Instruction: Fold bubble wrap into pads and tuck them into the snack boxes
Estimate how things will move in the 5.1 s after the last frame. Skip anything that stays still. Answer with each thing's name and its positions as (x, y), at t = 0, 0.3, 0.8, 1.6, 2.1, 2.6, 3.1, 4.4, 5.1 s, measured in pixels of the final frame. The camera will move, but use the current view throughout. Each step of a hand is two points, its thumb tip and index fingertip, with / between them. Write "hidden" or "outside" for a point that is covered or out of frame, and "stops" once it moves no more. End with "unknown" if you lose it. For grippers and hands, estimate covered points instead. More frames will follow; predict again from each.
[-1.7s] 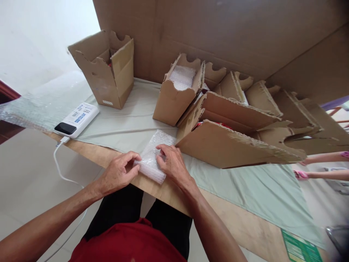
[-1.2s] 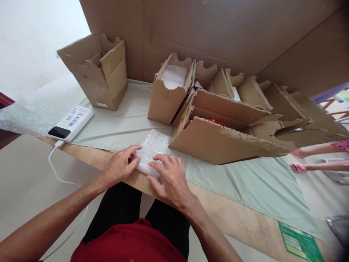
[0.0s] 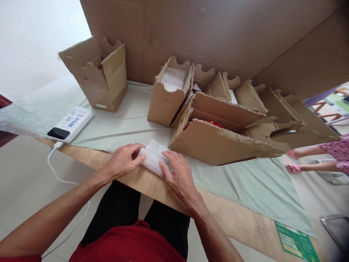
bubble wrap sheet: (154, 158) (154, 156) (159, 159) (175, 191) outside (254, 129) hidden (328, 188) (328, 188)
cardboard box with red snack bags: (225, 132) (225, 132) (225, 132) (225, 132) (225, 132) (231, 134) (232, 133) (222, 171) (232, 158)
left hand: (143, 156)/(145, 150) (146, 152)/(145, 144) (152, 163)/(150, 158) (166, 189)/(176, 186) (207, 153)/(228, 130) (202, 140)/(216, 141) (203, 143)/(221, 133) (189, 172)/(182, 156) (198, 165)/(191, 150)
right hand: (162, 162)/(159, 154) (156, 168)/(154, 158) (165, 164)/(161, 158) (179, 198)/(177, 175) (327, 164)/(316, 158) (248, 130)/(246, 131) (231, 138)/(225, 139) (237, 197)/(233, 202) (242, 183)/(239, 179)

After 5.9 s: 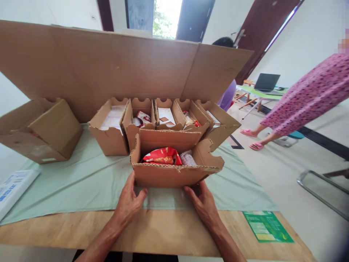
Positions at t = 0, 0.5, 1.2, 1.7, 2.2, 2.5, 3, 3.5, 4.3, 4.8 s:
cardboard box with red snack bags: (172, 162) (92, 178) (86, 156) (72, 136) (79, 126) stops
left hand: (144, 186)/(141, 172) (71, 191)/(70, 180) (79, 201)/(71, 175) (73, 158)/(71, 149) (65, 153)/(49, 141) (7, 147)/outside (3, 137)/(10, 136) unknown
right hand: (186, 185)/(188, 182) (135, 218)/(132, 193) (116, 192)/(116, 173) (102, 183)/(98, 163) (104, 182)/(98, 171) (103, 180)/(97, 175) (103, 178)/(98, 177) (102, 178)/(97, 179) (53, 169)/(50, 153) (44, 168)/(47, 158)

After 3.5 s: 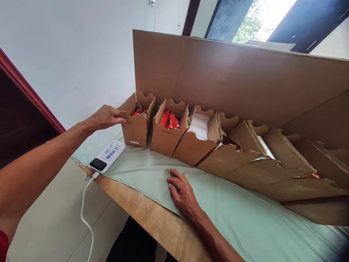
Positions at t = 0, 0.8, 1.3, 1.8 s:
right hand: (171, 185)/(166, 181) (139, 155)/(139, 141) (136, 153)/(139, 145) (177, 180)/(176, 169)

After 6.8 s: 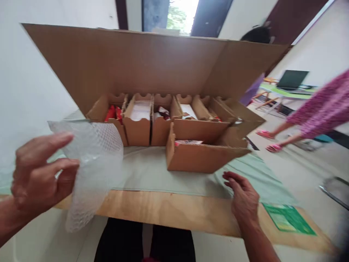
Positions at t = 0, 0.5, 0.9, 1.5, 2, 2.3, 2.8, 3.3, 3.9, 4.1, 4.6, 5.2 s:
cardboard box with red and white snack bags: (203, 147) (203, 147) (203, 147) (203, 147) (203, 147) (203, 147) (203, 147) (221, 153) (234, 144) stops
bubble wrap sheet: hidden (133, 174) (129, 176) (128, 182) (148, 204) (148, 199) (147, 198) (147, 198) (149, 205) (146, 203) (144, 177) (149, 174)
right hand: (229, 177)/(227, 174) (259, 186)/(247, 174) (236, 188)/(229, 185) (165, 177)/(163, 175) (218, 259)/(210, 258) (200, 251)/(193, 241) (230, 182)/(232, 172) (228, 176)/(231, 174) (223, 195)/(221, 188) (194, 184)/(195, 180) (183, 158)/(180, 160) (178, 179)/(174, 170)

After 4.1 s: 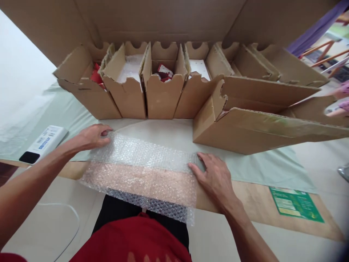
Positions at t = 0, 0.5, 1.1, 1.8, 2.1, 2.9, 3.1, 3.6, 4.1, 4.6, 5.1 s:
bubble wrap sheet: (142, 175) (139, 151) (146, 148) (140, 149) (139, 149) (155, 170) (155, 166) (148, 160) (152, 160) (155, 161) (160, 167)
left hand: (108, 138)/(112, 132) (97, 130)/(98, 131) (122, 155)/(127, 142) (121, 178)/(126, 160) (122, 179)/(127, 162) (110, 169)/(111, 173) (115, 163)/(110, 166) (107, 151)/(103, 154) (111, 142)/(109, 141) (135, 167)/(142, 155) (125, 163)/(134, 160)
right hand: (193, 161)/(194, 157) (183, 133)/(179, 135) (174, 156)/(172, 146) (187, 172)/(182, 173) (186, 171)/(181, 174) (201, 242)/(195, 182) (197, 193)/(192, 183) (201, 167)/(200, 173) (198, 159)/(199, 164) (197, 157)/(197, 148) (198, 174)/(199, 163)

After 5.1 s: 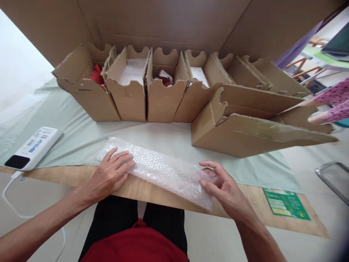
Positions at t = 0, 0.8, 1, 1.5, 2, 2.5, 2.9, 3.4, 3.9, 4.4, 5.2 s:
cardboard box with red and white snack bags: (255, 122) (255, 122) (255, 122) (255, 122) (255, 122) (255, 122) (255, 122) (255, 122) (255, 122) (255, 122) (258, 132)
bubble wrap sheet: (159, 171) (160, 193) (160, 165) (158, 159) (160, 160) (161, 161) (162, 156) (162, 171) (163, 175) (181, 203) (304, 117)
left hand: (125, 168)/(134, 164) (143, 207)/(158, 197) (145, 201)/(153, 170) (149, 179)/(146, 160) (145, 172)/(147, 160) (147, 188)/(152, 184) (148, 165)/(151, 158) (154, 170)/(154, 163) (152, 175)/(146, 154) (172, 202)/(171, 166) (232, 134)/(249, 135)
right hand: (200, 178)/(199, 167) (172, 261)/(164, 257) (179, 191)/(174, 196) (167, 179)/(165, 166) (162, 198)/(155, 182) (166, 184)/(160, 185) (166, 180)/(160, 172) (171, 183)/(167, 171) (168, 179)/(164, 172) (178, 213)/(175, 192) (320, 107)/(323, 104)

